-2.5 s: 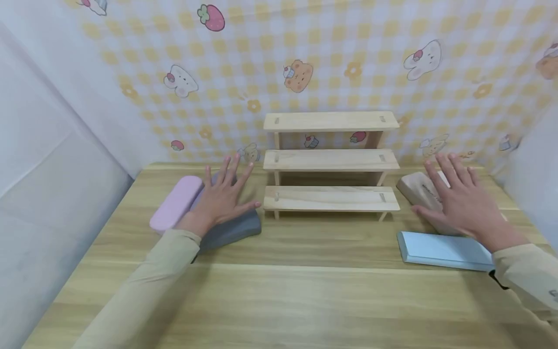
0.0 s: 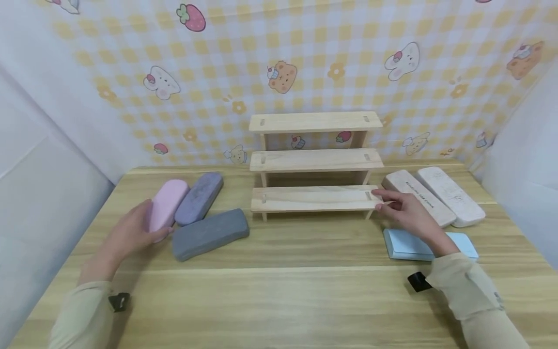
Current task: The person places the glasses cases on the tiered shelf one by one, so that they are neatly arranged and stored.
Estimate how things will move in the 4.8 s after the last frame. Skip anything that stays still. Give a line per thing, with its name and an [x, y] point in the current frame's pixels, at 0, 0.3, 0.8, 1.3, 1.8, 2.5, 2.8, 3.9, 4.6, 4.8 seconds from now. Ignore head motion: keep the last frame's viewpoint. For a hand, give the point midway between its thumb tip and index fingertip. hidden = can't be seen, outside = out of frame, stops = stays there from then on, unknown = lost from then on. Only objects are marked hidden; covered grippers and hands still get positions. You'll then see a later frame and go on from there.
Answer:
pink glasses case: [167, 206] [167, 206] [166, 206] [162, 208] [156, 193] [162, 148] [185, 133] [257, 116] [273, 112] [279, 112]
left hand: [157, 218] [153, 218] [151, 223] [147, 223] [138, 207] [142, 161] [166, 142] [235, 116] [255, 108] [261, 109]

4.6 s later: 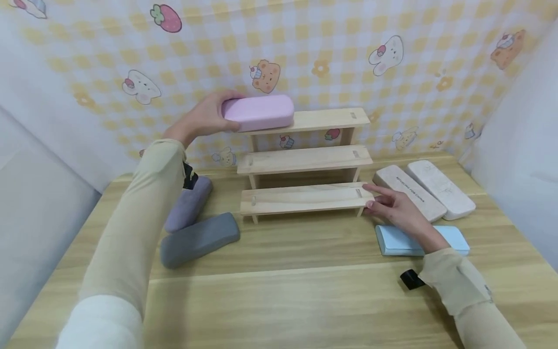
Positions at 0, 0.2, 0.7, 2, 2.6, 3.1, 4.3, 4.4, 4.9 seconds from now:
purple glasses case: [190, 203] [190, 203] [190, 203] [190, 203] [190, 203] [188, 203] [185, 204] [183, 204] [178, 200]
left hand: [238, 109] [245, 109] [247, 109] [197, 139] [178, 201] [168, 218] [162, 212] [160, 212] [154, 209]

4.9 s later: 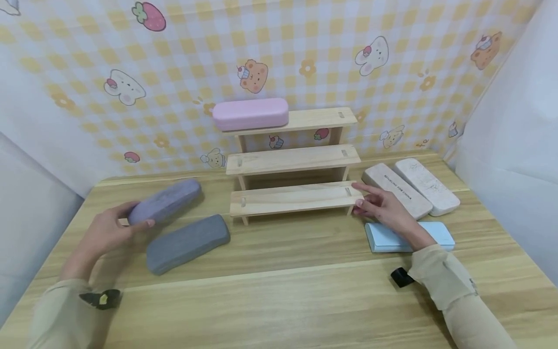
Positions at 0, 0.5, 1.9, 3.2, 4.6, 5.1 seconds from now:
purple glasses case: [166, 203] [170, 197] [251, 150] [316, 103] [325, 107] [325, 107]
left hand: [140, 213] [144, 206] [222, 153] [293, 101] [305, 107] [303, 106]

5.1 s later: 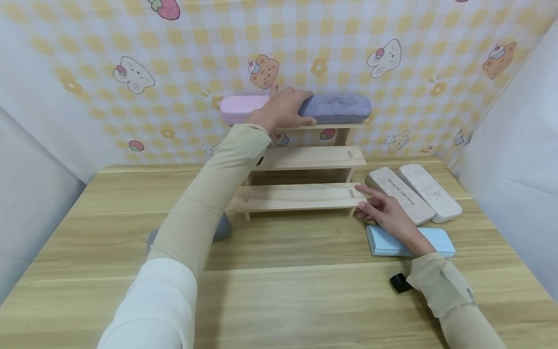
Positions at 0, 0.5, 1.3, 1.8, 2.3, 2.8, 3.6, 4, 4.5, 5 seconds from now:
dark gray glasses case: [221, 229] [221, 229] [221, 229] [221, 229] [221, 229] [192, 234] [189, 236] [190, 236] [180, 232] [171, 213]
left hand: [313, 105] [313, 106] [291, 121] [214, 194] [171, 230] [175, 235] [163, 245] [163, 245] [152, 237] [147, 217]

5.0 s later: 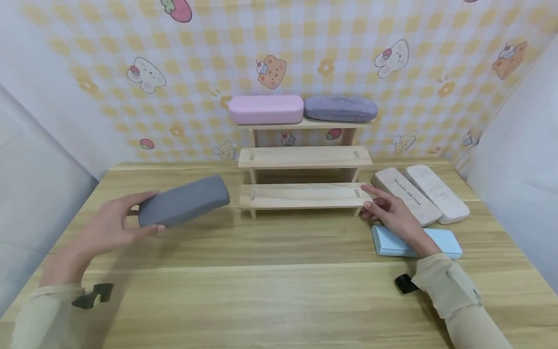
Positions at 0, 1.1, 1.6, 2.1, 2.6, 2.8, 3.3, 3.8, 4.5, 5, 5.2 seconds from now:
dark gray glasses case: [184, 203] [231, 156] [252, 151] [264, 152] [271, 150] stops
left hand: [157, 212] [204, 157] [227, 150] [240, 151] [248, 148] [249, 148] [248, 149] [248, 150] [223, 166] [232, 191] [241, 194]

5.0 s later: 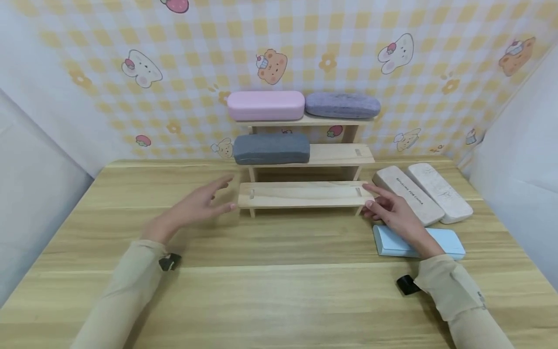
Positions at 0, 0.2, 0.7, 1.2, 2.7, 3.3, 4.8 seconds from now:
light blue glasses case: [413, 243] [413, 243] [413, 243] [413, 243] [420, 242] [420, 241] [428, 220]
left hand: [231, 190] [239, 193] [247, 192] stops
right hand: [364, 193] [364, 193] [364, 193] [364, 193] [453, 241] [444, 241] [460, 224]

